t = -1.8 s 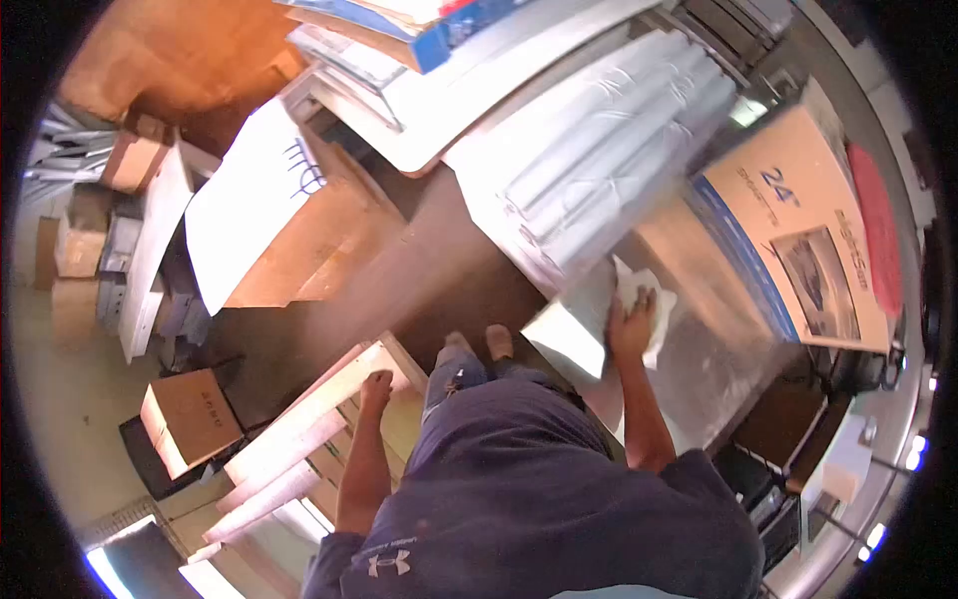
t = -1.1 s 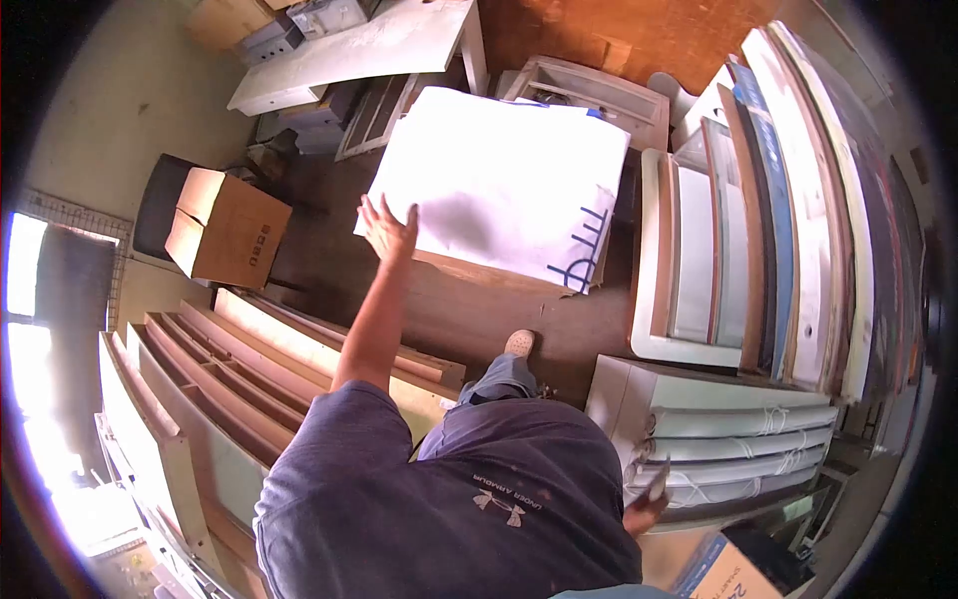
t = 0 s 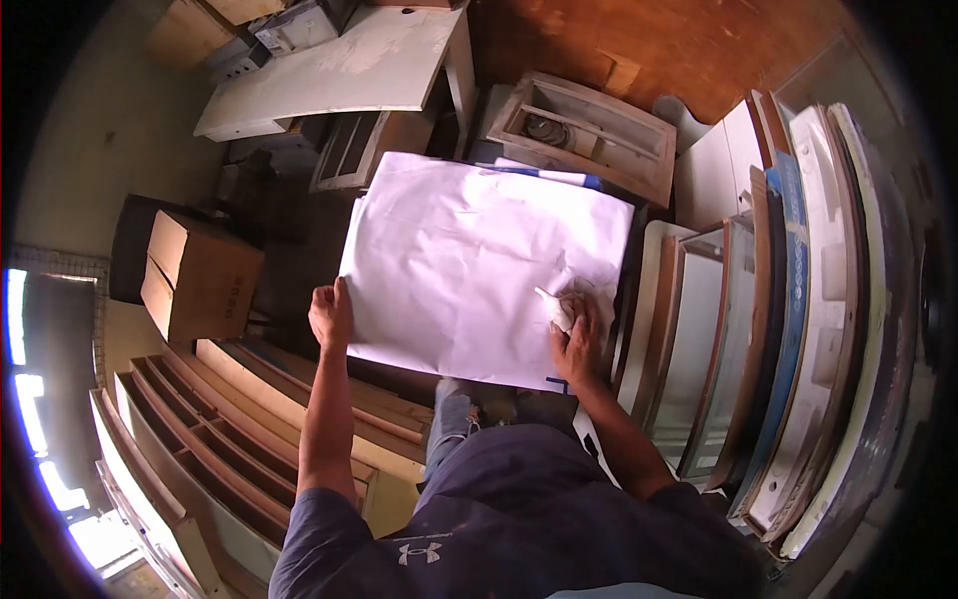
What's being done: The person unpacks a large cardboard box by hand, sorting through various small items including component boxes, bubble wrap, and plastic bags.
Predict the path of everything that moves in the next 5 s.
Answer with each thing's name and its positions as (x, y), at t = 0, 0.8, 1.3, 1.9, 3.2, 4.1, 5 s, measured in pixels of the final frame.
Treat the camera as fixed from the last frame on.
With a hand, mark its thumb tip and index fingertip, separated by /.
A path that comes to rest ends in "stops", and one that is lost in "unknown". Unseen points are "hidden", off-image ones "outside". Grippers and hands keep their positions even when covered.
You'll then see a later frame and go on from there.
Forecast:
white wiping cloth: (560, 310) (400, 189) (565, 205) hidden (531, 291) (397, 107) (319, 77)
left hand: (342, 280)/(335, 294) (372, 235)/(355, 242) (371, 238)/(354, 244) (369, 240)/(352, 246) (265, 271)/(264, 268) (272, 155)/(275, 159) (236, 209)/(246, 214)
right hand: (556, 327)/(578, 301) (370, 207)/(383, 180) (547, 213)/(578, 203) unknown

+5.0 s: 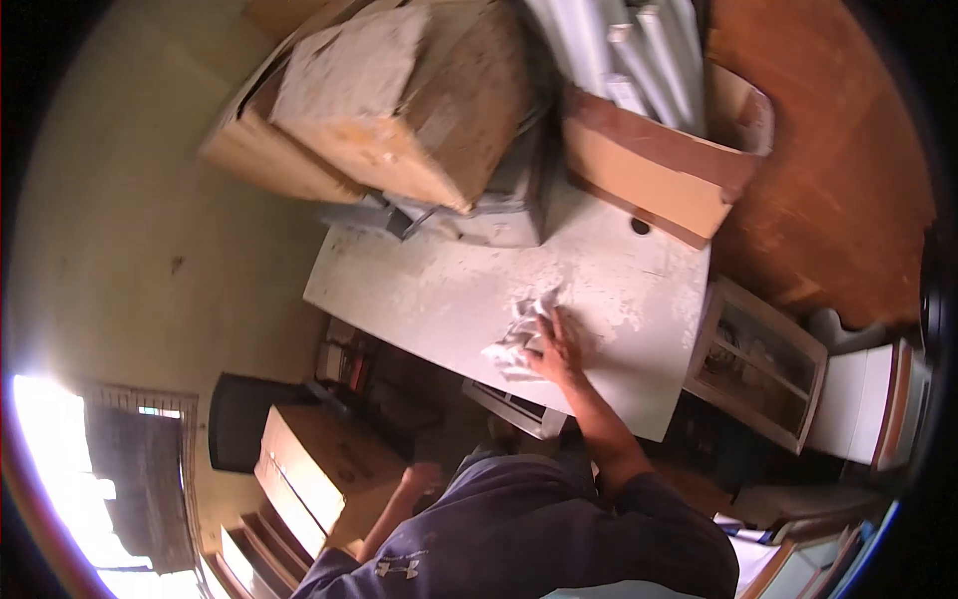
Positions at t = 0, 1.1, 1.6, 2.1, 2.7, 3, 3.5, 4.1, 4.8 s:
white wiping cloth: (524, 332) (443, 312) (600, 357) (467, 348) (462, 352) stops
left hand: (411, 483)/(422, 484) (393, 463)/(399, 467) (416, 453)/(420, 455) (353, 455)/(352, 453) (304, 477)/(296, 486) (283, 481)/(288, 489) (377, 450)/(373, 451) (302, 491)/(284, 487) (318, 557)/(322, 555)
right hand: (531, 352)/(543, 315) (450, 325)/(459, 292) (606, 360)/(636, 341) (476, 357)/(492, 325) (477, 353)/(497, 320) (506, 360)/(522, 330) (374, 432)/(373, 414) (312, 495)/(309, 484) (310, 474)/(311, 458)

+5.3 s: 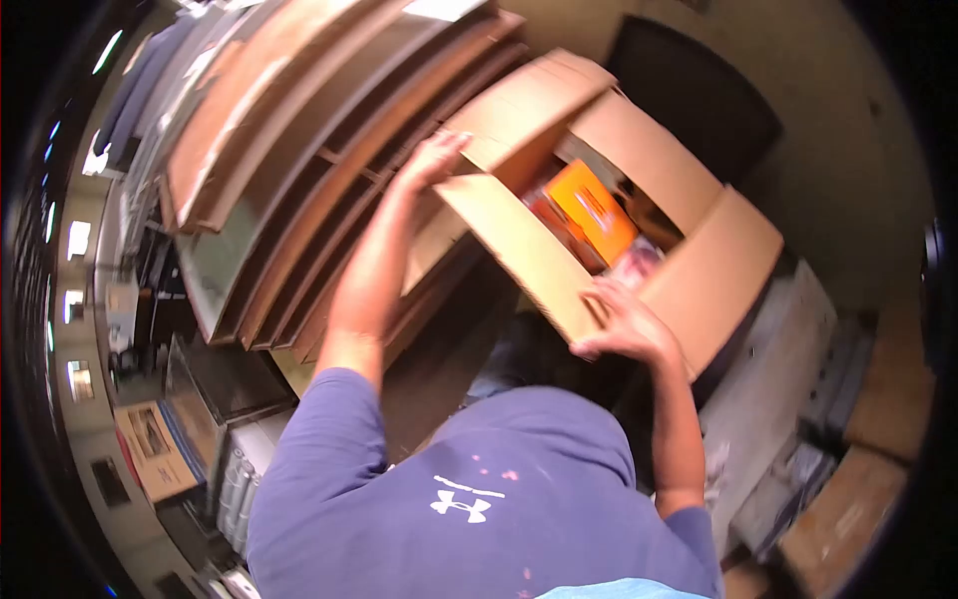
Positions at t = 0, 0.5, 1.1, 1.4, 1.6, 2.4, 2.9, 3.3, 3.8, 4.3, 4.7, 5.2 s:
large cardboard box with flaps: (599, 225) (601, 225) (588, 220) (596, 215) (605, 197) (610, 202) stops
white SUOBANGREN product box: hidden (589, 163) (589, 163) (589, 163) (589, 163) (589, 163) (596, 161) (605, 132) (592, 126) (587, 153) (585, 159) (611, 139)
left hand: (469, 141)/(461, 140) (513, 225)/(503, 177) (515, 229)/(520, 206) (538, 220)/(528, 200) (555, 193)/(534, 176) (571, 151)/(557, 170) (589, 144)/(565, 159) (592, 136)/(569, 133) (572, 131)/(543, 96) (560, 158)/(546, 117) (545, 145)/(523, 129) (544, 144)/(556, 147)
right hand: (577, 349)/(587, 292) (579, 312)/(593, 270) (608, 238)/(621, 246) (649, 203)/(669, 182) (704, 142)/(728, 123) (709, 178)/(723, 163) (644, 147)/(658, 133) (620, 141)/(644, 124) (609, 121)/(622, 81) (614, 169)/(607, 120) (635, 200)/(619, 157) (652, 177)/(624, 139)

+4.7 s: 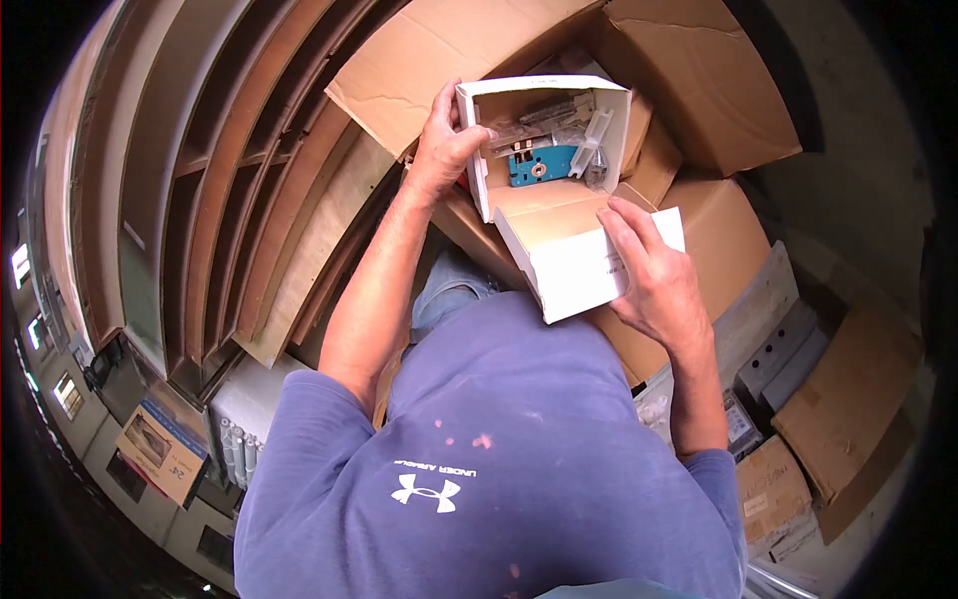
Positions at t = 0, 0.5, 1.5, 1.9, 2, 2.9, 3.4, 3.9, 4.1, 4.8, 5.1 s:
white SUOBANGREN product box: (551, 168) (599, 163) (582, 181) (559, 195) (555, 194) (554, 186) (563, 191) (578, 173) (660, 216) (700, 374) (706, 377)
left hand: (490, 134)/(455, 83) (487, 127)/(507, 118) (499, 132)/(485, 74) (524, 164)/(518, 100) (523, 158)/(515, 100) (561, 180)/(535, 107) (510, 123)/(505, 89) (497, 89)/(537, 97) (578, 97)/(581, 82) (622, 131)/(584, 120) (658, 168)/(639, 143)
right hand: (612, 274)/(608, 213) (645, 329)/(628, 299) (625, 320)/(623, 244) (600, 250)/(607, 173) (594, 237)/(597, 171) (576, 198)/(608, 130) (656, 186)/(636, 159) (659, 219)/(640, 183) (731, 300)/(715, 264) (693, 406)/(684, 401) (709, 405)/(703, 404)

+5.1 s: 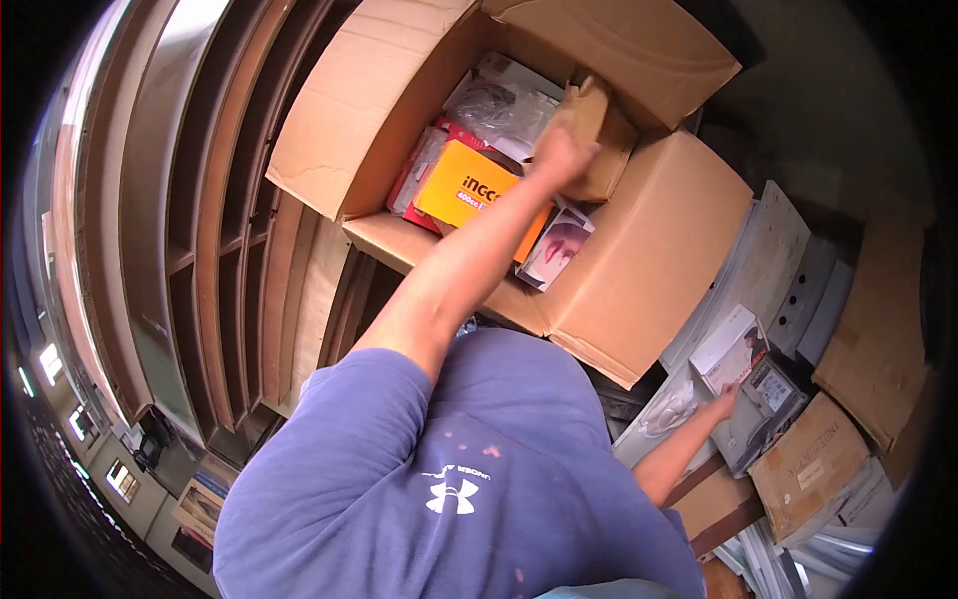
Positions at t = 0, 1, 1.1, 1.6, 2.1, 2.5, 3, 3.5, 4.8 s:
brown paper bag: (596, 138) (554, 203) (517, 193) (333, 86) (322, 110) (324, 103) (319, 108) (321, 105) (322, 99)
orange INGCO box: (476, 195) (476, 195) (476, 195) (476, 195) (476, 195) (476, 195) (476, 195) (476, 195) (475, 219)
flat clear plastic packet with white label: (524, 120) (524, 120) (524, 120) (524, 120) (527, 118) (546, 81) (513, 76) (521, 97) (521, 97)
left hand: (595, 149)/(572, 130) (500, 194)/(485, 164) (440, 179)/(440, 165) (295, 128)/(297, 128) (303, 157)/(316, 156) (308, 147)/(321, 166) (306, 160)/(315, 176) (306, 153)/(315, 165) (312, 145)/(317, 159)
right hand: (736, 380)/(732, 379) (588, 247)/(592, 218) (543, 249)/(543, 213) (557, 129)/(578, 98) (549, 140)/(545, 128) (564, 102)/(570, 101) (518, 97)/(527, 81) (484, 123)/(494, 115) (447, 204)/(466, 178)

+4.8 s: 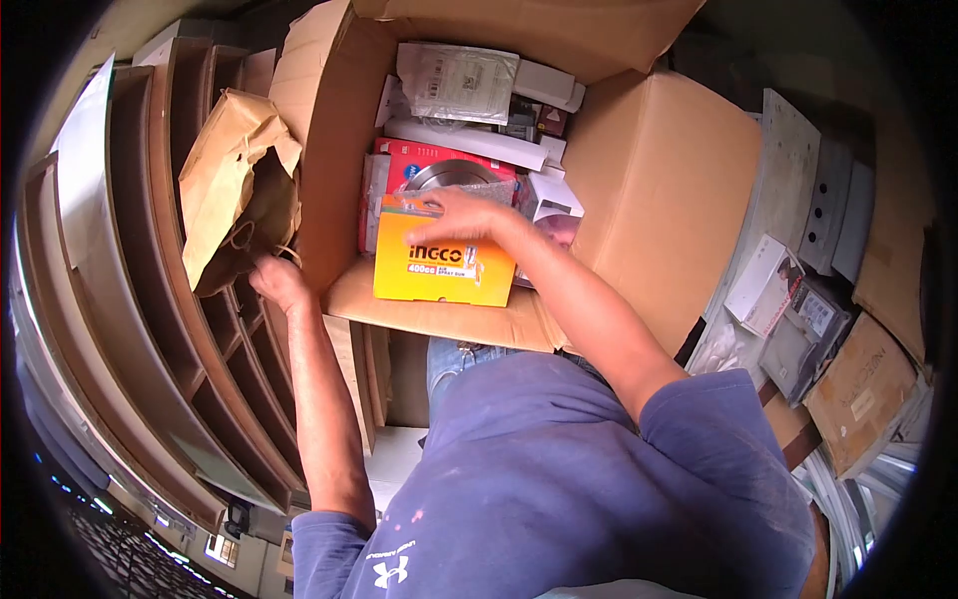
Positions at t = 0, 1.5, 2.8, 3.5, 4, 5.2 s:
brown paper bag: (239, 187) (246, 189) (377, 209) (367, 231) (436, 176) (442, 129)
orange INGCO box: (445, 255) (472, 224) stops
small white box with black face and picture: (551, 217) (517, 274) (711, 313) (745, 333) (714, 337) (629, 344)
left hand: (251, 241)/(267, 243) (253, 241)/(277, 235) (336, 280)/(337, 266) (314, 309)/(259, 310) (389, 251)/(386, 215) (413, 149)/(401, 133)
right hand: (412, 243)/(427, 195) (516, 207)/(548, 202) (738, 293)/(743, 249) (723, 299)/(760, 279) (750, 286)/(720, 232) (649, 229)/(603, 185)

